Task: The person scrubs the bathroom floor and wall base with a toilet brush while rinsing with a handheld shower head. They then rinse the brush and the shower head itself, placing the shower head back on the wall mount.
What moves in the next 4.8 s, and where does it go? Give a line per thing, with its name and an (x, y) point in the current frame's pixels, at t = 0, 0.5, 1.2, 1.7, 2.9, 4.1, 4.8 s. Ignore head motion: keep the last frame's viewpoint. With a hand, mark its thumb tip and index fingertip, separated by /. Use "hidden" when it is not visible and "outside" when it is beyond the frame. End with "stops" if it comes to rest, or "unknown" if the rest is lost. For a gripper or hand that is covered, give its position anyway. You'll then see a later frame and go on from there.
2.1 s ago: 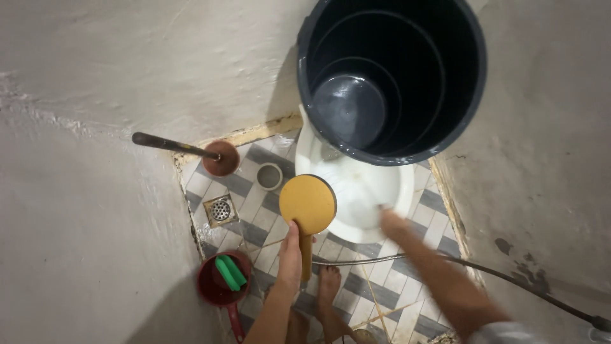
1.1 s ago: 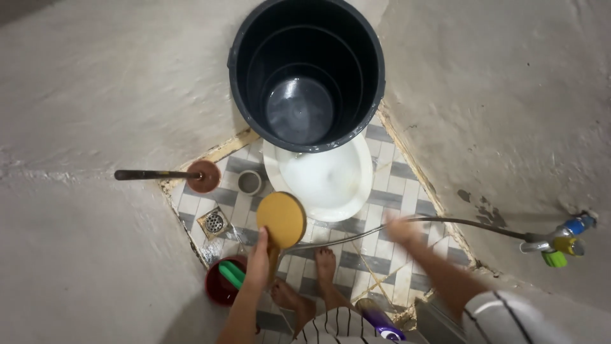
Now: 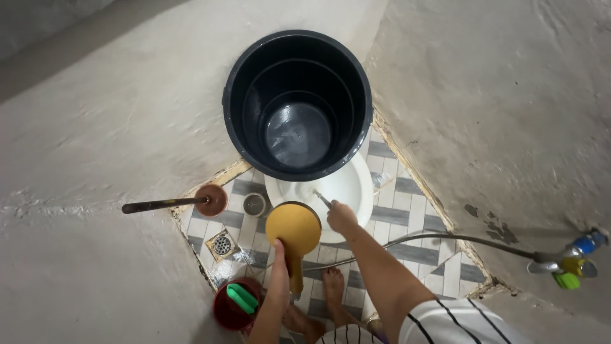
gold handheld shower head: (293, 236) (292, 239) (211, 272) (226, 266) (207, 276) (188, 294) (214, 282)
white toilet brush: (317, 195) (328, 199) (250, 218) (253, 197) (245, 246) (261, 208) (178, 283)
round white toilet brush holder: (254, 204) (254, 204) (254, 204) (252, 194) (245, 166) stops
left hand: (274, 243)/(288, 242) (274, 243)/(288, 241) (195, 286)/(223, 276) (214, 278)/(239, 272) (206, 285)/(224, 277) (186, 307)/(208, 292) (234, 297)/(235, 287)
right hand: (331, 212)/(333, 210) (339, 214)/(342, 212) (267, 233)/(270, 228) (268, 203)/(269, 202) (276, 259)/(278, 254) (267, 235)/(272, 232) (240, 296)/(238, 287)

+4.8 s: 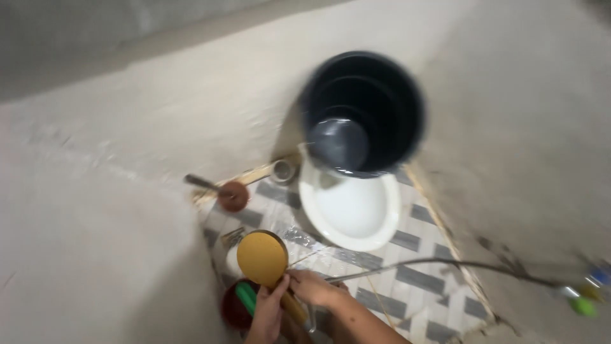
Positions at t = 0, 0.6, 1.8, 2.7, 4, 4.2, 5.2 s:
gold handheld shower head: (265, 263) (430, 295) (526, 311) (489, 308) (471, 311) (483, 321) (434, 343)
white toilet brush: (234, 258) (413, 271) outside (470, 323) (449, 298) (469, 314) outside
left hand: (285, 278)/(283, 271) (435, 328)/(429, 319) outside/(527, 339) (483, 338)/(477, 316) (460, 309)/(468, 296) (467, 316)/(481, 303) (416, 338)/(425, 321)
right hand: (290, 278)/(286, 271) (481, 309)/(481, 306) (479, 308)/(487, 315) outside (449, 316)/(449, 312) (451, 324)/(452, 321) outside

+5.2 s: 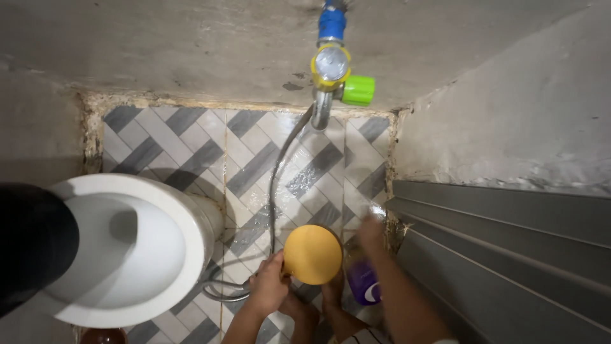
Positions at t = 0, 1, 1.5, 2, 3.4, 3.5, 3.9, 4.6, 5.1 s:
gold handheld shower head: (309, 256) (203, 307) outside outside outside outside outside outside outside
white toilet brush: (367, 205) (236, 239) (178, 267) (163, 292) (147, 306) (154, 314) (173, 283) (144, 331) (172, 308)
left hand: (287, 279)/(286, 249) (215, 328)/(202, 315) outside outside outside outside outside outside outside
right hand: (359, 221)/(361, 213) (289, 244)/(286, 230) (220, 277)/(216, 266) (193, 301)/(185, 291) (173, 277)/(166, 279) (182, 286)/(179, 285) (204, 277)/(194, 271) (164, 306)/(163, 304) (199, 278)/(200, 275)

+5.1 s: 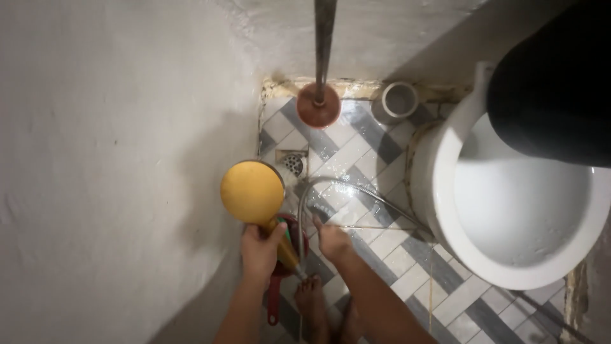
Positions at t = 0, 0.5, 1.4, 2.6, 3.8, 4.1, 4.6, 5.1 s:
gold handheld shower head: (256, 199) (261, 201) (271, 186) (305, 177) (346, 170) (360, 173) (348, 175) (436, 130)
white toilet brush: (298, 191) (335, 182) (333, 193) (450, 231) (408, 89) (417, 81) (400, 99) outside
left hand: (283, 228)/(273, 220) (290, 223)/(283, 217) (299, 225)/(289, 215) (334, 241)/(317, 213) (351, 208)/(340, 196) (357, 208)/(345, 192) (354, 211)/(337, 202) (456, 163)/(419, 164)
right hand: (340, 234)/(336, 229) (338, 225)/(339, 219) (352, 244)/(354, 232) (445, 305)/(448, 282) (413, 104)/(412, 102) (428, 100)/(427, 96) (405, 116)/(405, 118) (491, 187)/(424, 167)

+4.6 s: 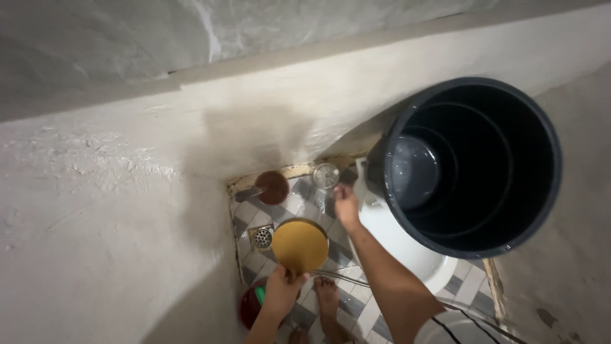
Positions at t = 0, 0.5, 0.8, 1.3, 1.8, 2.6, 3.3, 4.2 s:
gold handheld shower head: (299, 248) (314, 246) (383, 321) hidden hidden hidden hidden hidden
left hand: (306, 275)/(296, 268) (318, 270)/(315, 260) (316, 239)/(344, 237) outside unknown
right hand: (337, 187)/(339, 185) (341, 273)/(320, 258) outside/(415, 337) unknown

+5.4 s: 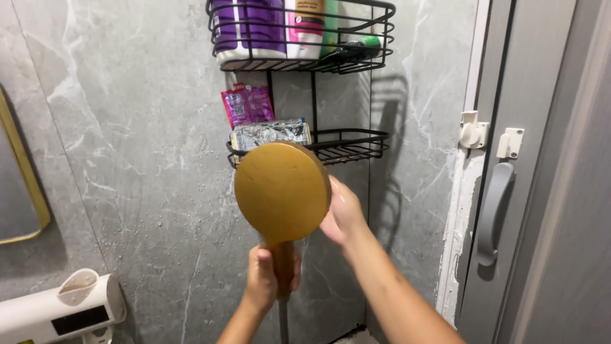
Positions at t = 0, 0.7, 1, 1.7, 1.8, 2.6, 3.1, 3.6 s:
gold handheld shower head: (283, 203) (263, 175) (252, 165) (269, 166) (268, 166) (244, 174) (229, 222) outside
left hand: (261, 251)/(295, 255) (236, 228)/(271, 244) (225, 220)/(264, 238) (237, 218)/(271, 243) (237, 219)/(271, 241) (218, 236)/(262, 247) (208, 280)/(230, 289) outside
right hand: (327, 178)/(311, 174) (306, 149)/(298, 152) (308, 159)/(302, 162) (302, 172)/(295, 181) (305, 201)/(295, 214) (293, 192)/(308, 160) (256, 241)/(230, 242) outside

